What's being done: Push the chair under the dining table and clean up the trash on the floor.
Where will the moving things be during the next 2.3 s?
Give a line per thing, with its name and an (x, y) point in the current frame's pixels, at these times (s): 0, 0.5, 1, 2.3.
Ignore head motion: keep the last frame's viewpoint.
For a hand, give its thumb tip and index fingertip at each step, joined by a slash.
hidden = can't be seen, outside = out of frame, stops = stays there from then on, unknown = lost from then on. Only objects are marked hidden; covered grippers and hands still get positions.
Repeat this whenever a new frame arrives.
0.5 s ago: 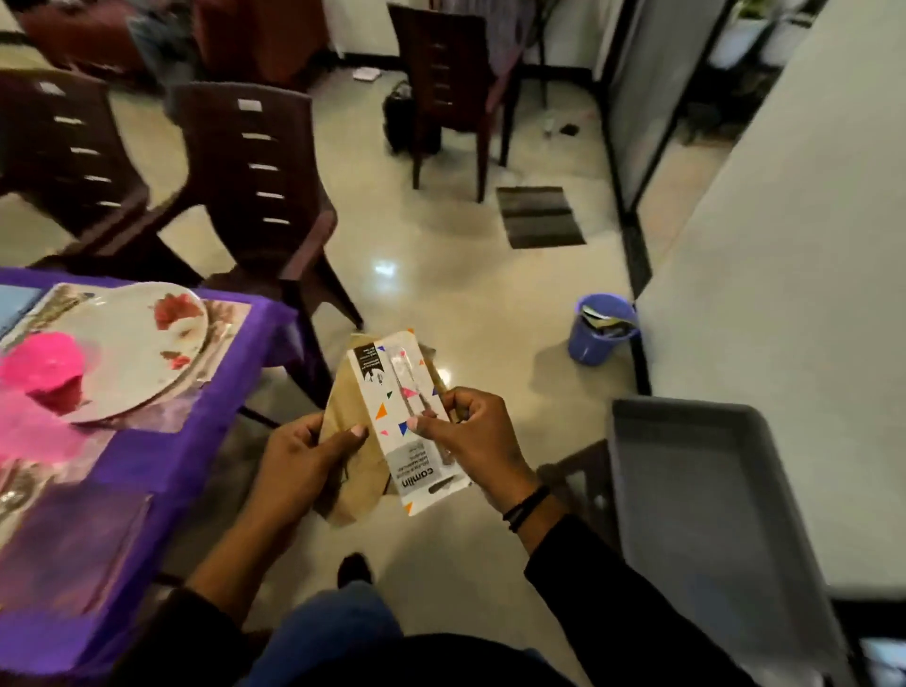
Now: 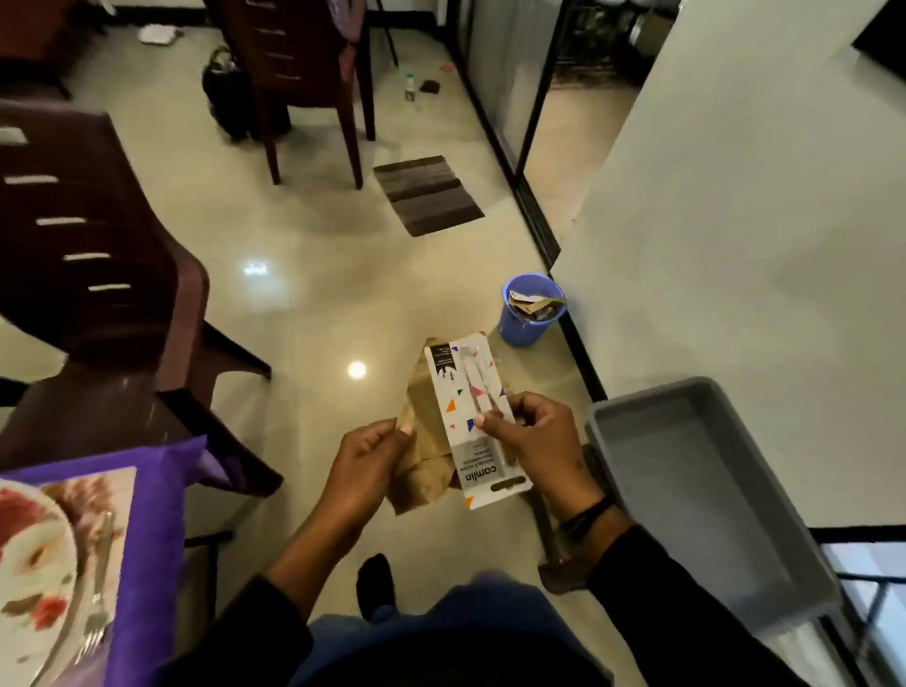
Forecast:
white Camlin packaging card: (476, 419) (505, 271) (518, 153) (532, 288)
brown paper scrap: (423, 436) (466, 270) (495, 144) hidden
left hand: (407, 422)/(430, 437) (459, 249)/(464, 265) (487, 132)/(497, 147) (528, 285)/(524, 279)
right hand: (481, 417)/(487, 410) (516, 262)/(515, 266) (533, 149)/(530, 152) (541, 294)/(539, 299)

